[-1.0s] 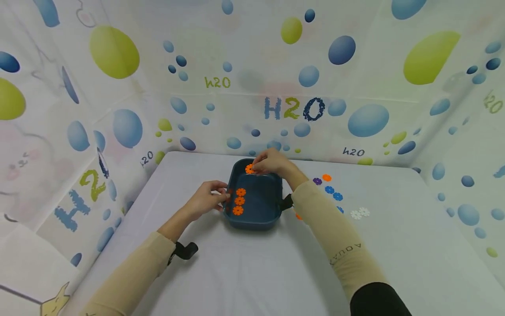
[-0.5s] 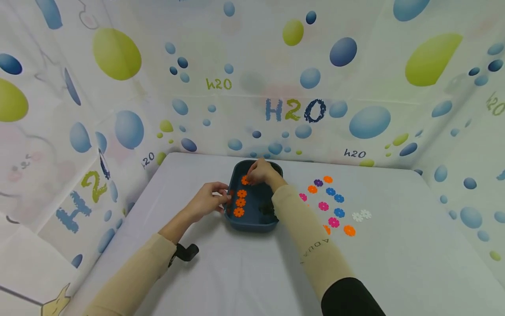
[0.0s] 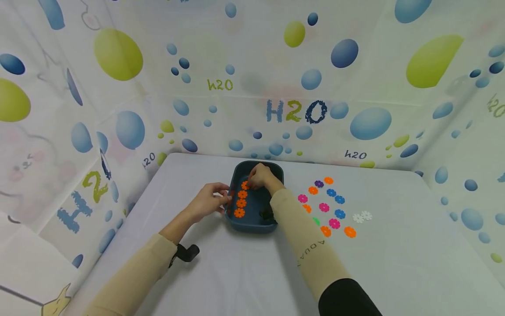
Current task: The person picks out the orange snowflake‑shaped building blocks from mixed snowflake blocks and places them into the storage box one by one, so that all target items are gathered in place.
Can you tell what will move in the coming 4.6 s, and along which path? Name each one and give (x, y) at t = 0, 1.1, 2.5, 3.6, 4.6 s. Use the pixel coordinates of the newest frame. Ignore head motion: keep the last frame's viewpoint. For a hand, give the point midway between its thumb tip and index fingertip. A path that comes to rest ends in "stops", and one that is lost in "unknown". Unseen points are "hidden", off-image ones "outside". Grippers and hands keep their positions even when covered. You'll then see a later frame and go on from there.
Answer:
right hand: (242, 183) (242, 180) (301, 183) (326, 179) (329, 179)

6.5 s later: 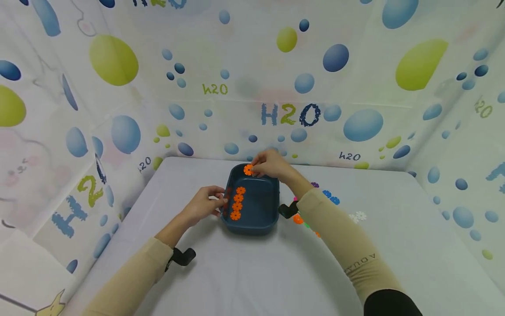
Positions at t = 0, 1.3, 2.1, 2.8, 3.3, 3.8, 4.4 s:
orange snowflake block: (249, 169) (244, 183) stops
right hand: (246, 168) (245, 181) (242, 181) (241, 177) (251, 167) (275, 172) (317, 192)

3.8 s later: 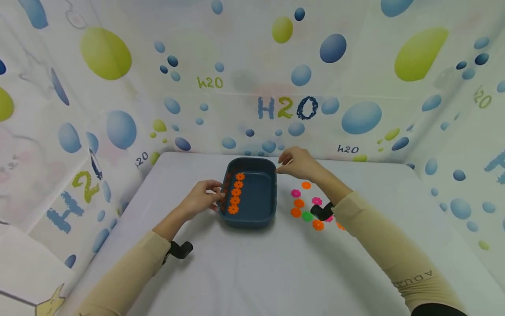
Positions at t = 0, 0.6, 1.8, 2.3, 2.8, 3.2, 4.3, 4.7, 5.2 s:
orange snowflake block: (340, 226) (340, 226) (342, 226) (343, 225) (343, 225) (337, 216) (254, 166) (248, 172) (249, 179)
right hand: (272, 167) (314, 187) (336, 227) (337, 226) (336, 225) (332, 214) (249, 165) (244, 170) (252, 169)

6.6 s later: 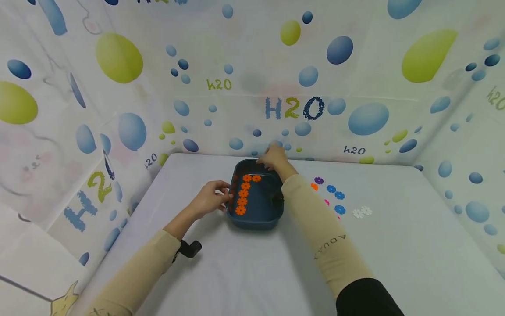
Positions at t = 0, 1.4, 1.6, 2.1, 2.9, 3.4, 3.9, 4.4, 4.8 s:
orange snowflake block: (326, 223) (326, 223) (326, 223) (326, 223) (328, 218) (327, 219) (308, 192) (275, 172) (260, 165)
right hand: (254, 160) (305, 176) (313, 186) (321, 209) (323, 220) (323, 217) (304, 192) (273, 171) (257, 164)

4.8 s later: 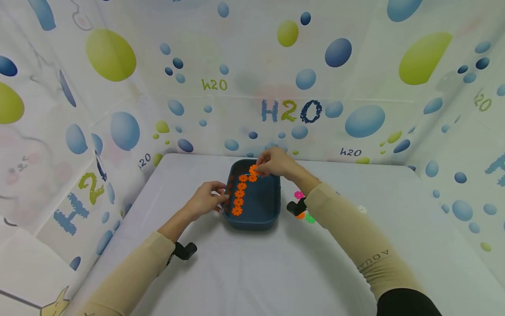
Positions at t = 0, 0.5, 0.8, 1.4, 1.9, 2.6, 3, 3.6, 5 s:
orange snowflake block: (254, 170) (251, 177) (253, 183) (253, 187) stops
right hand: (250, 169) (247, 175) (253, 175) (252, 179) (252, 179) (251, 171) (248, 177) (275, 181) (305, 186)

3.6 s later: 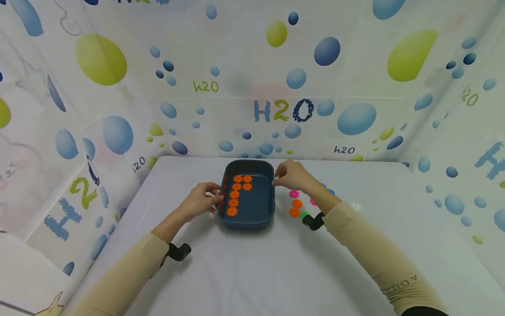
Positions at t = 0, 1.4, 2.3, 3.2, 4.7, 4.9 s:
orange snowflake block: (303, 186) (303, 186) (303, 185) (304, 179) (243, 189) (242, 190)
right hand: (268, 180) (299, 184) (299, 185) (299, 177) (240, 188) (239, 189)

